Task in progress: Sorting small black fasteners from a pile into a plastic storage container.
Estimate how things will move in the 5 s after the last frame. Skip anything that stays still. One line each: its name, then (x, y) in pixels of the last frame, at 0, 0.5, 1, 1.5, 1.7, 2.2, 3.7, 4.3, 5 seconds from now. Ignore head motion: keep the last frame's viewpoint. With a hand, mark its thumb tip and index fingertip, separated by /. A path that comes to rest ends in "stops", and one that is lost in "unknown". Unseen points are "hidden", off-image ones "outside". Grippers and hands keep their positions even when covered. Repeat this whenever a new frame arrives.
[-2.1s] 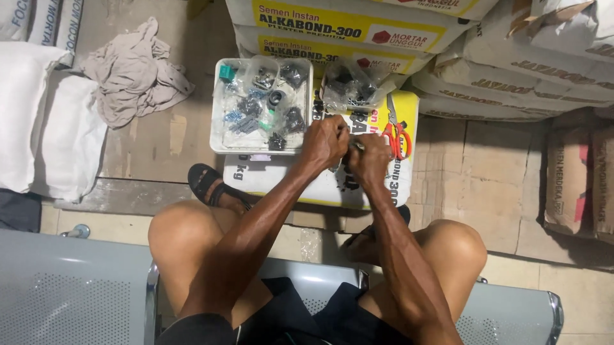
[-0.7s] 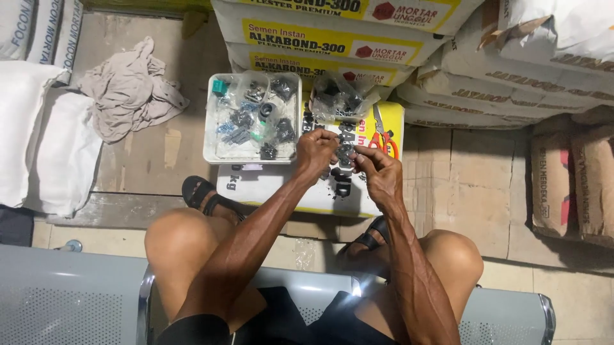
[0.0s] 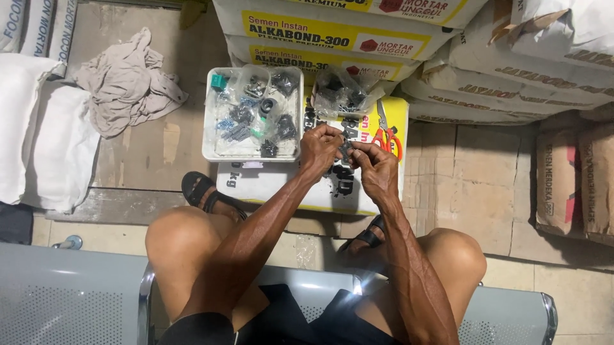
left hand: (339, 138)/(341, 135) (346, 143)/(353, 141) (324, 122)/(325, 123) (335, 170)/(334, 172) (335, 178)/(335, 180) (337, 168)/(339, 169) (345, 144)/(352, 142) (327, 137)/(328, 138) (338, 176)/(339, 179)
right hand: (355, 152)/(351, 144) (357, 148)/(361, 137) (319, 160)/(320, 155) (369, 180)/(368, 170) (370, 177)/(363, 173) (364, 172)/(360, 170) (356, 144)/(359, 135) (330, 156)/(325, 152) (358, 167)/(353, 164)

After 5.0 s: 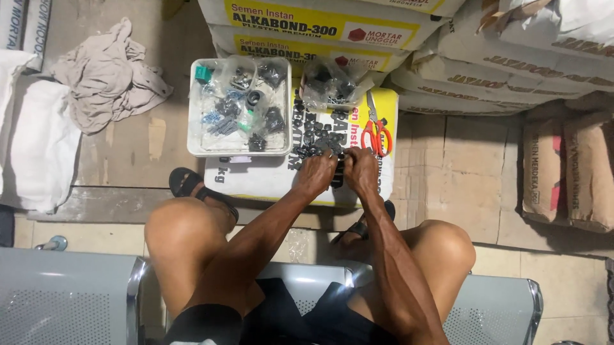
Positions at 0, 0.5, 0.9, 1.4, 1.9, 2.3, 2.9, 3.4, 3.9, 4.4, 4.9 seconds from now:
small black cable clip: hidden (334, 131) (333, 136) (333, 140) (332, 133) (325, 141) hidden hidden hidden hidden hidden
left hand: (328, 168)/(329, 170) (331, 131)/(331, 125) (330, 132)/(329, 128) (324, 135)/(330, 134) (325, 133)/(333, 132) (317, 136)/(321, 135) (327, 170)/(328, 169) (327, 177)/(330, 173) (328, 149)/(330, 144) (332, 150)/(333, 145) (327, 148)/(331, 145)
right hand: (348, 158)/(343, 155) (342, 149)/(343, 137) (342, 147)/(341, 138) (338, 148)/(336, 140) (333, 141)/(335, 125) (323, 143)/(325, 139) (367, 158)/(367, 156) (358, 165)/(357, 166) (345, 157)/(343, 156) (342, 158)/(341, 161) (335, 150)/(340, 146)

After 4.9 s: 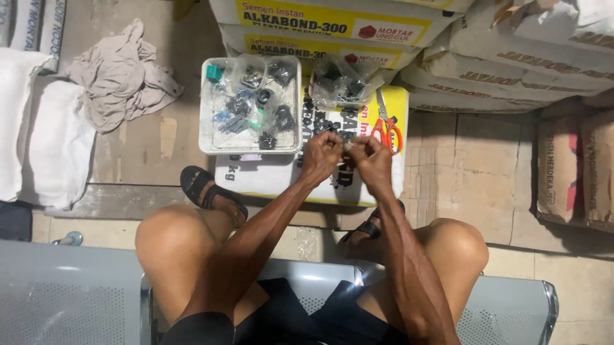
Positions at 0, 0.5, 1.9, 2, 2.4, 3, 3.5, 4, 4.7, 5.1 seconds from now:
small black cable clip: hidden hidden hidden hidden hidden (340, 151) (341, 153) (342, 151) (343, 146) (350, 145)
left hand: (339, 144)/(342, 142) (339, 135)/(347, 135) (325, 170)/(328, 167) (326, 170)/(329, 165) (333, 164)/(334, 161) (333, 144)/(333, 140) (333, 146)/(334, 140) (335, 146)/(336, 141) (335, 139)/(337, 133) (344, 142)/(353, 140)
right hand: (347, 146)/(351, 143) (341, 138)/(346, 135) (360, 159)/(362, 159) (360, 160)/(362, 159) (359, 154)/(357, 148) (348, 155)/(345, 147) (348, 154)/(344, 148) (349, 153)/(345, 146) (352, 150)/(348, 144) (356, 147)/(354, 142)

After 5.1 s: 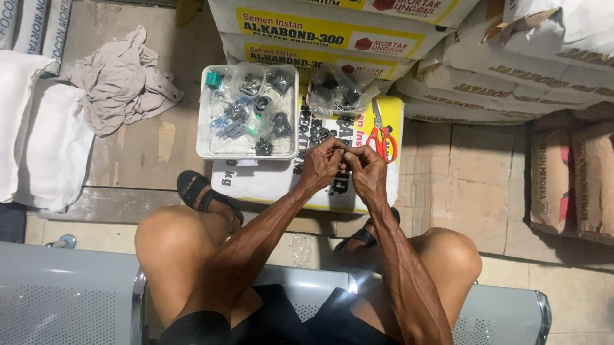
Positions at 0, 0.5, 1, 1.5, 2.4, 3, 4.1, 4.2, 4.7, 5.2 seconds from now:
left hand: (338, 149)/(346, 147) (334, 149)/(340, 148) (322, 137)/(325, 131) (332, 148)/(334, 148) (338, 151)/(340, 147) (341, 155)/(344, 152) (340, 146)/(343, 143) (340, 148)/(344, 146) (326, 182)/(326, 175) (338, 177)/(338, 177)
right hand: (349, 154)/(347, 150) (343, 151)/(343, 150) (332, 153)/(339, 148) (373, 171)/(372, 170) (350, 165)/(347, 161) (350, 168)/(346, 166) (342, 155)/(347, 141) (343, 155)/(348, 144) (352, 158)/(349, 151) (374, 179)/(378, 178)

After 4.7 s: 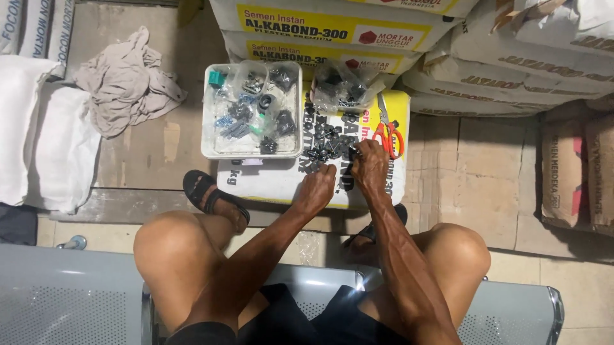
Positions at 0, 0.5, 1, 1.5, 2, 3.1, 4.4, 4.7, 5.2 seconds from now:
small black cable clip: hidden hidden (338, 149) (347, 149) (353, 144) hidden hidden hidden hidden
small steel nail: hidden (383, 169) (363, 155) (351, 151) hidden hidden hidden hidden hidden
left hand: (332, 180)/(332, 174) (343, 175)/(344, 175) (336, 148)/(337, 146) (342, 145)/(341, 140) (348, 145)/(354, 146) (340, 126)/(334, 141) (350, 159)/(349, 164) (343, 179)/(342, 178) (346, 188)/(343, 190)
right hand: (358, 156)/(354, 148) (381, 176)/(384, 175) (366, 161)/(362, 155) (357, 158)/(351, 158) (354, 149)/(352, 146) (370, 165)/(372, 160) (376, 158)/(382, 151) (367, 160)/(363, 159) (378, 182)/(383, 182)

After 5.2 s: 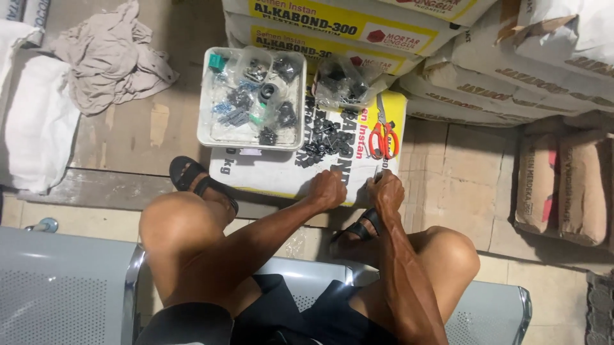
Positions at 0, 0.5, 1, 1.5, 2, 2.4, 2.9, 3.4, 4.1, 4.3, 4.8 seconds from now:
left hand: (341, 185)/(338, 187) (360, 161)/(363, 157) (355, 152)/(360, 151) (361, 148)/(361, 146) (337, 165)/(338, 165) (334, 173)/(334, 168) (330, 184)/(324, 182) (336, 175)/(329, 176) (352, 147)/(354, 150) (357, 137)/(361, 142) (357, 129)/(357, 119)
right hand: (372, 181)/(376, 181) (374, 168)/(375, 161) (367, 161)/(367, 157) (361, 161)/(365, 155) (370, 182)/(375, 179) (362, 157)/(356, 159) (334, 160)/(334, 153) (347, 156)/(345, 150) (372, 150)/(373, 141) (379, 149)/(378, 140) (369, 138)/(369, 131)

